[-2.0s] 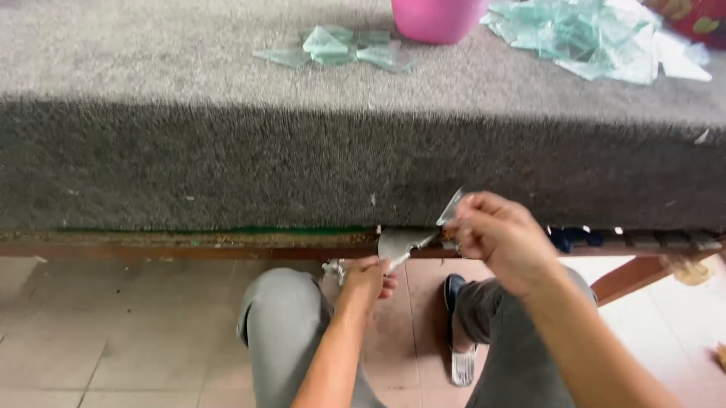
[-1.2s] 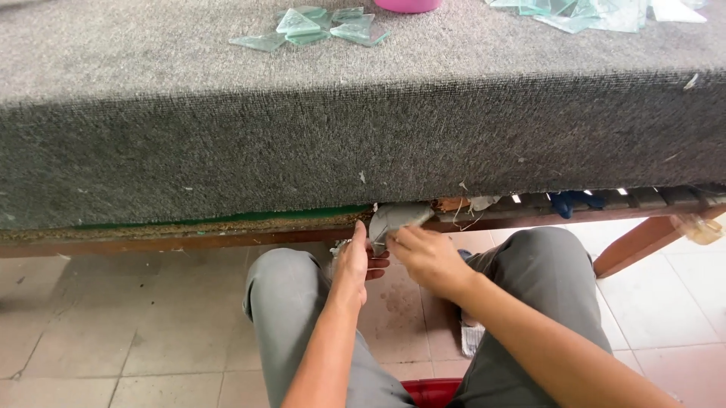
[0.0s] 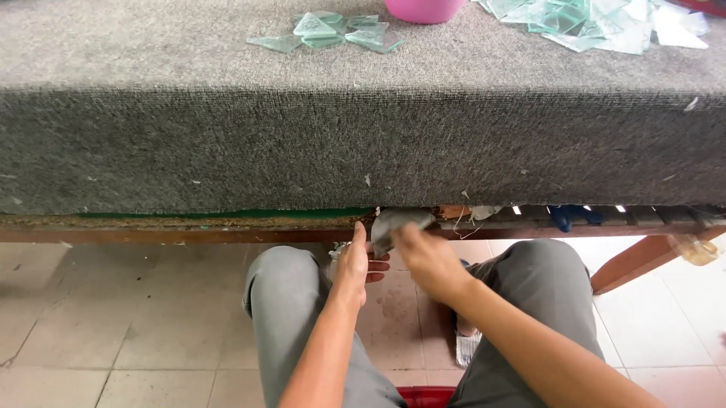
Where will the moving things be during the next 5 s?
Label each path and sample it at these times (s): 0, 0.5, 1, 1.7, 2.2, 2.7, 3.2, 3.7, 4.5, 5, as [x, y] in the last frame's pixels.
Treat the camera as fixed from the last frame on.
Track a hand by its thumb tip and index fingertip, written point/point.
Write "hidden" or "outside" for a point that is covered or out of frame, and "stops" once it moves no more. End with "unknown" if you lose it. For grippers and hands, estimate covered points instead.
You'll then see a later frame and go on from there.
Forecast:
small triangular clear glass shard: [394, 232] [387, 241] [407, 228] [399, 227] [395, 233] [395, 232] [407, 224] [391, 239] [402, 230] [398, 231]
left hand: [359, 224]/[387, 248] [359, 225]/[382, 250] [372, 228]/[383, 249] [371, 226]/[383, 248] [363, 223]/[385, 248] [369, 228]/[379, 246] [384, 250]/[389, 249] [384, 248]/[390, 248] [363, 226]/[386, 247] [362, 223]/[383, 248]
right hand: [411, 246]/[399, 241] [403, 251]/[396, 251] [415, 227]/[414, 222] [402, 233]/[403, 232] [401, 247]/[404, 250] [399, 243]/[400, 248] [407, 233]/[407, 226] [397, 251]/[392, 244] [407, 241]/[400, 239] [405, 244]/[400, 243]

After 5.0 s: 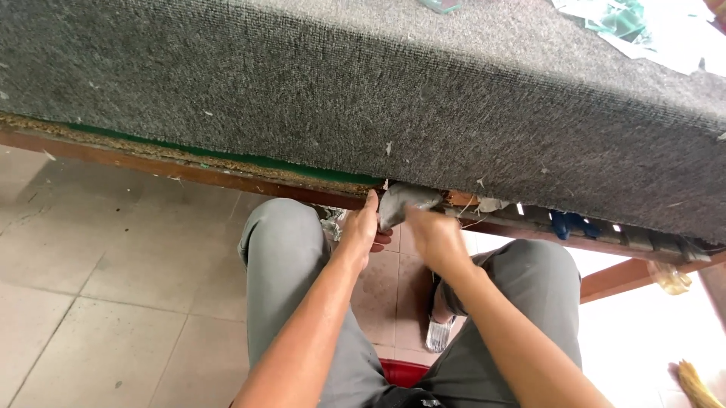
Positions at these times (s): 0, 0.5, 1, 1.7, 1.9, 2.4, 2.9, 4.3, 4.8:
small triangular clear glass shard: [407, 210] [419, 206] [404, 216] [431, 203] [429, 199] [414, 205] [403, 209] [399, 211] [406, 208]
right hand: [412, 223]/[407, 221] [422, 211]/[421, 208] [403, 226]/[400, 216] [440, 198]/[439, 206] [431, 205]/[433, 205] [416, 215]/[412, 207] [414, 228]/[407, 211] [409, 230]/[395, 215] [416, 227]/[405, 209]

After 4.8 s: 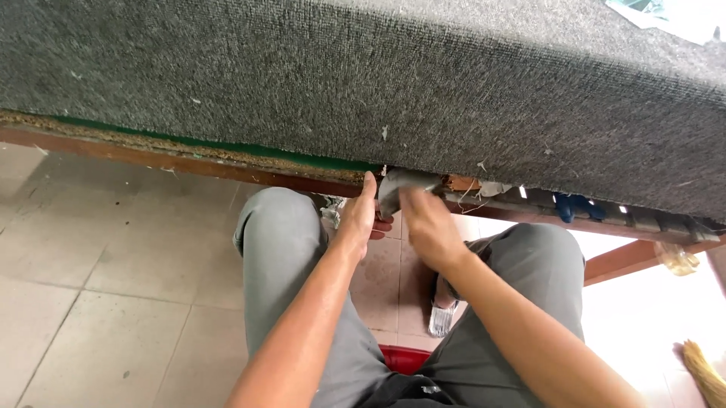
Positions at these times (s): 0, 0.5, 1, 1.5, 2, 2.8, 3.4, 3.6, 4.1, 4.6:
small triangular clear glass shard: [402, 194] [417, 184] [421, 185] [410, 191] [401, 193] [411, 190] [417, 187] [420, 183] [435, 174] [397, 195]
right hand: [413, 213]/[400, 195] [422, 205]/[417, 187] [426, 201]/[422, 185] [410, 213]/[402, 199] [410, 212]/[399, 192] [424, 190]/[415, 192] [418, 191]/[419, 189] [424, 185]/[423, 182] [440, 180]/[436, 177] [410, 203]/[404, 203]

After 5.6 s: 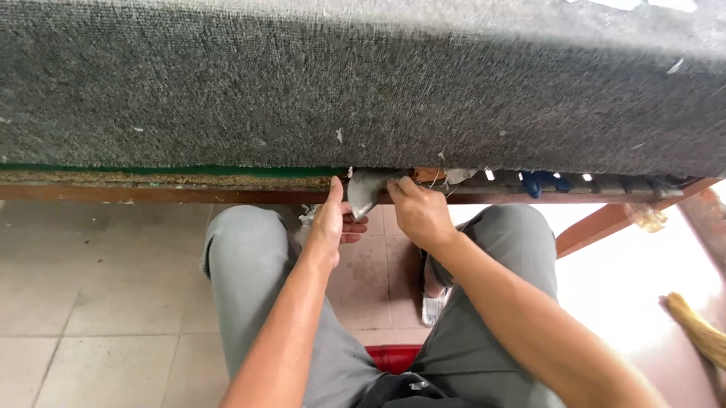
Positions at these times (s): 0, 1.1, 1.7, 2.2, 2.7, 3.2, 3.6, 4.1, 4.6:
small triangular clear glass shard: [391, 185] [387, 186] [387, 183] [381, 192] [373, 196] [390, 183] [396, 178] [390, 180] [373, 193]
right hand: [398, 199]/[393, 190] [398, 198]/[388, 189] [392, 193]/[387, 188] [387, 203]/[380, 197] [379, 209]/[369, 206] [389, 196]/[385, 190] [404, 179]/[405, 176] [396, 186]/[394, 178] [381, 204]/[371, 203]

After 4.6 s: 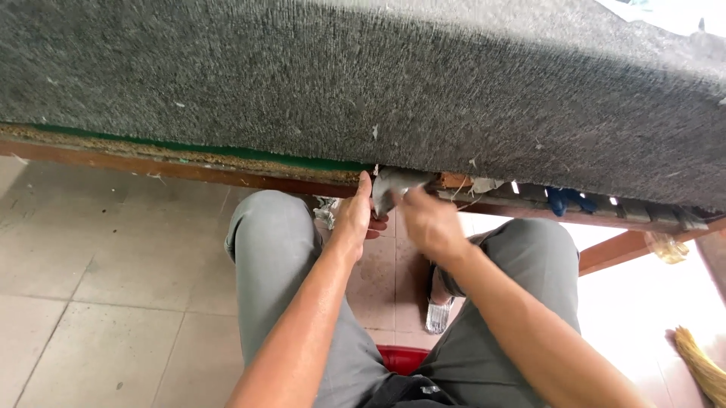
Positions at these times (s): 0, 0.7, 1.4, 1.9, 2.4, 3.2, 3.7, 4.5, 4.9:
small triangular clear glass shard: [398, 194] [403, 191] [415, 184] [402, 194] [403, 192] [404, 192] [408, 188] [400, 190] [412, 185]
right hand: [406, 205]/[395, 203] [409, 209]/[408, 208] [422, 201]/[414, 181] [404, 211]/[401, 209] [406, 208]/[401, 206] [409, 190]/[407, 184] [406, 194]/[406, 186] [403, 199]/[404, 186] [420, 191]/[416, 188]

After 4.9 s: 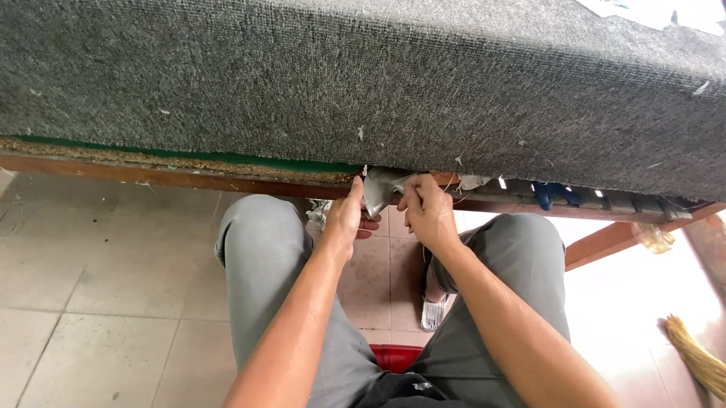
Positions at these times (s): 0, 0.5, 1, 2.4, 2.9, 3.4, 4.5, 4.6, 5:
small triangular clear glass shard: [402, 185] [402, 189] [394, 190] [402, 179] [402, 179] [401, 187] [387, 198] [391, 197] [395, 186]
left hand: [359, 178]/[377, 210] [359, 179]/[378, 211] [371, 185]/[376, 210] [381, 211]/[380, 216] [377, 215]/[380, 217] [381, 209]/[382, 214] [350, 175]/[382, 209] stops
right hand: [410, 191]/[405, 188] [406, 194]/[405, 195] [404, 191]/[399, 198] [407, 185]/[403, 183] [409, 185]/[404, 185] [405, 196]/[403, 194] [392, 203]/[388, 211] [390, 199]/[390, 200] [401, 190]/[397, 189]

